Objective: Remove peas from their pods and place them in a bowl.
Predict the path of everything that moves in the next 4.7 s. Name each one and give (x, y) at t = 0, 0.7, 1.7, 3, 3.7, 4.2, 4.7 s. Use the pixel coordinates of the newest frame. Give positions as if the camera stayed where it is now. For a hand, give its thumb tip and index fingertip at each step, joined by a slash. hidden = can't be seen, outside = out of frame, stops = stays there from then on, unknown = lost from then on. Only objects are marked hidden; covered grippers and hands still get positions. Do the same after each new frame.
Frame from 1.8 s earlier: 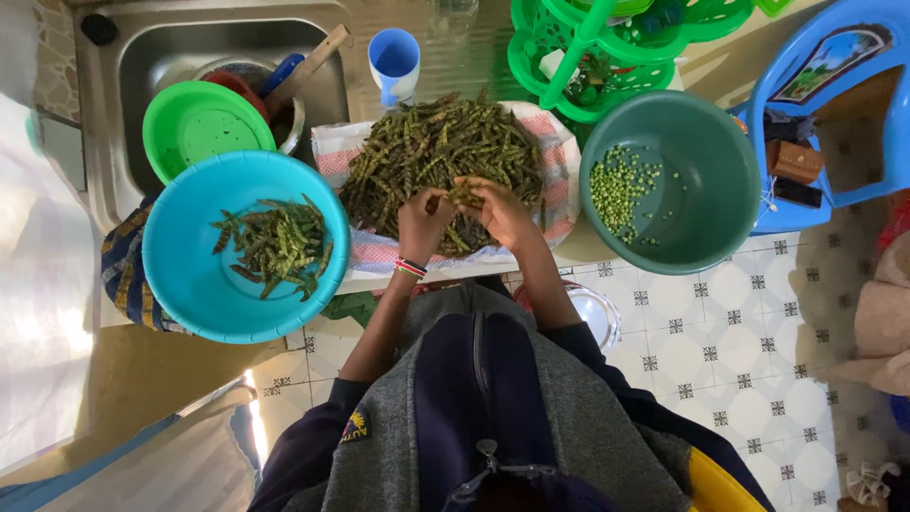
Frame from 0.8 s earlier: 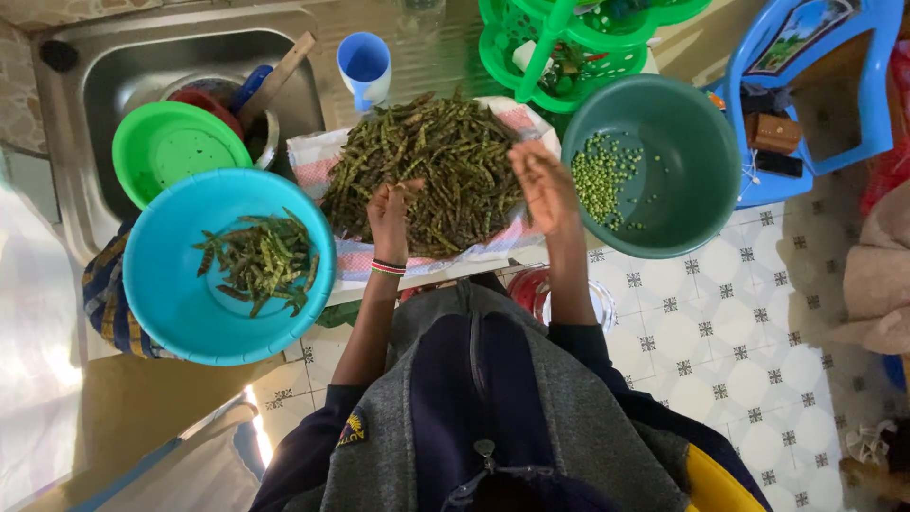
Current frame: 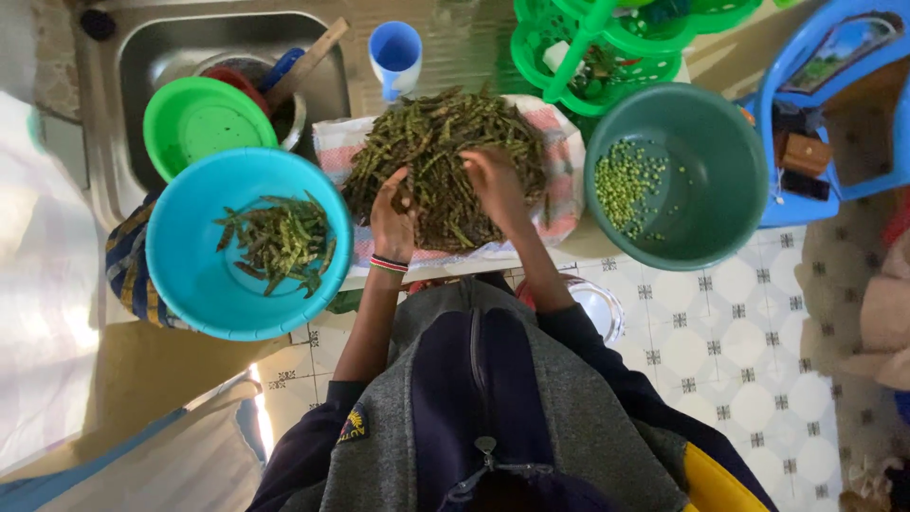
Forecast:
green pea pod: hidden (467, 176) (467, 200) (468, 201) (461, 202) stops
left hand: (389, 183)/(406, 173) (451, 197)/(442, 183) (462, 209)/(462, 200) (462, 210)/(463, 204) (456, 204)/(467, 208) (444, 199)/(447, 206) (459, 207)/(453, 202)
right hand: (471, 162)/(468, 152) (471, 173)/(467, 176) (474, 184)/(472, 189) (475, 179)/(469, 193) (461, 193)/(470, 198) (473, 197)/(459, 188) (470, 192)/(453, 191)

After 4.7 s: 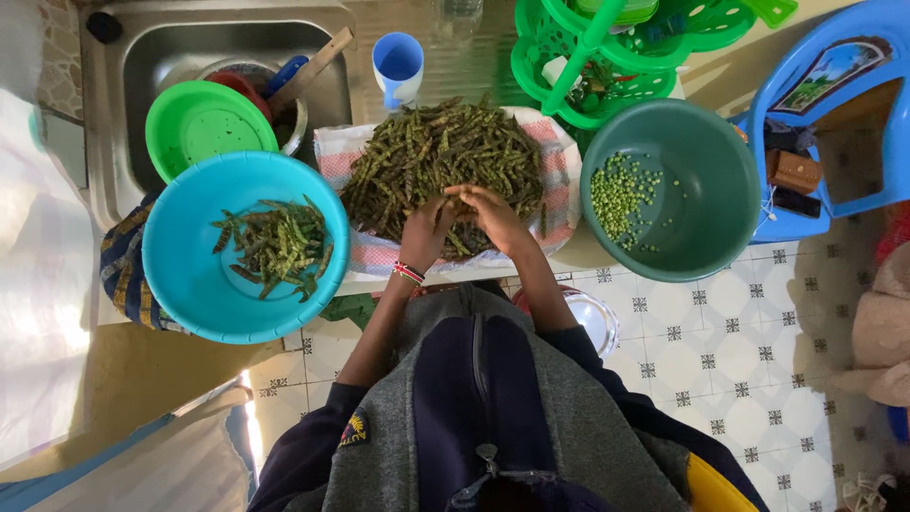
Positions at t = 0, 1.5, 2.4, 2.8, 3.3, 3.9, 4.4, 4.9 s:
green pea pod: (451, 205) (440, 197) (430, 194) (430, 195) (408, 202) (402, 208) stops
small handful of shelled peas: hidden hidden (474, 204) (490, 197) (507, 188) (490, 182) (488, 178) (498, 178)
left hand: (451, 209)/(446, 204) (446, 193)/(442, 184) (413, 178)/(409, 192) (415, 178)/(409, 195) (392, 178)/(402, 197) (386, 180)/(393, 204) (380, 181)/(389, 201) (379, 183)/(388, 203)
right hand: (463, 193)/(446, 193) (453, 215)/(443, 192) (480, 189)/(452, 181) (496, 182)/(474, 170) (515, 173)/(498, 159) (489, 173)/(487, 173) (487, 169)/(476, 159) (495, 162)/(482, 151)

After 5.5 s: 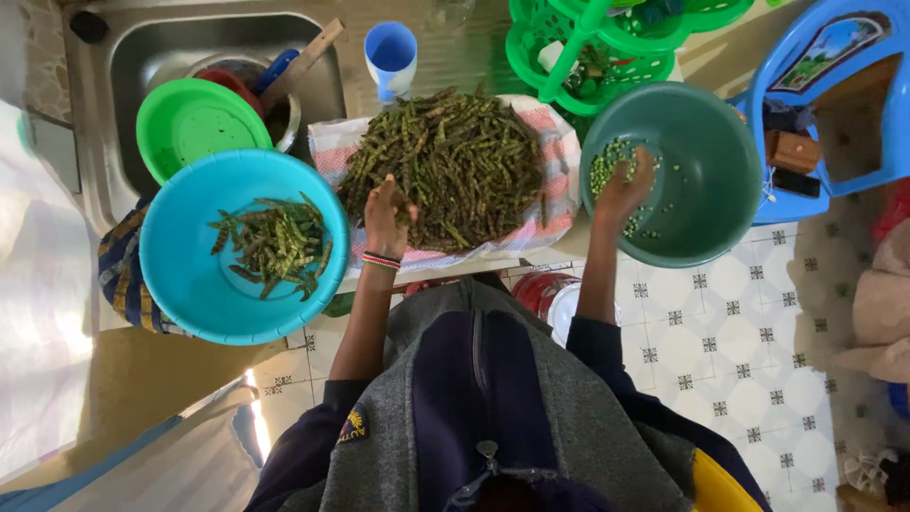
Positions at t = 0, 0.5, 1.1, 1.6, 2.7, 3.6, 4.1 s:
green pea pod: hidden hidden (432, 185) (444, 194) (450, 208) (441, 192) (440, 191)
left hand: (391, 181)/(394, 194) (390, 195)/(384, 205) (425, 195)/(421, 183) (435, 206)/(439, 182) (445, 209)/(451, 209) (438, 191)/(426, 202) (436, 192)/(431, 195)
right hand: (624, 161)/(639, 149) (420, 164)/(411, 146) (456, 195)/(443, 186) (453, 193)/(451, 184) (465, 166)/(460, 199) (442, 196)/(437, 185) (451, 184)/(442, 189)

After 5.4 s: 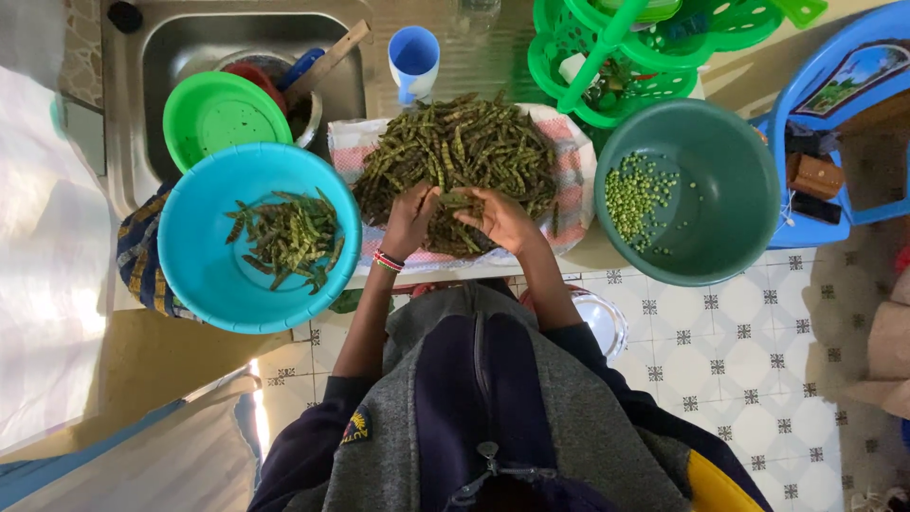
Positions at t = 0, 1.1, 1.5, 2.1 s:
green pea pod: (451, 199) (391, 205) (390, 204) (387, 214)
left hand: (435, 191)/(426, 202) (370, 184)/(379, 189) stops
right hand: (476, 191)/(456, 191) (648, 161)/(650, 152) (526, 160)/(531, 149) (448, 171)/(451, 164)

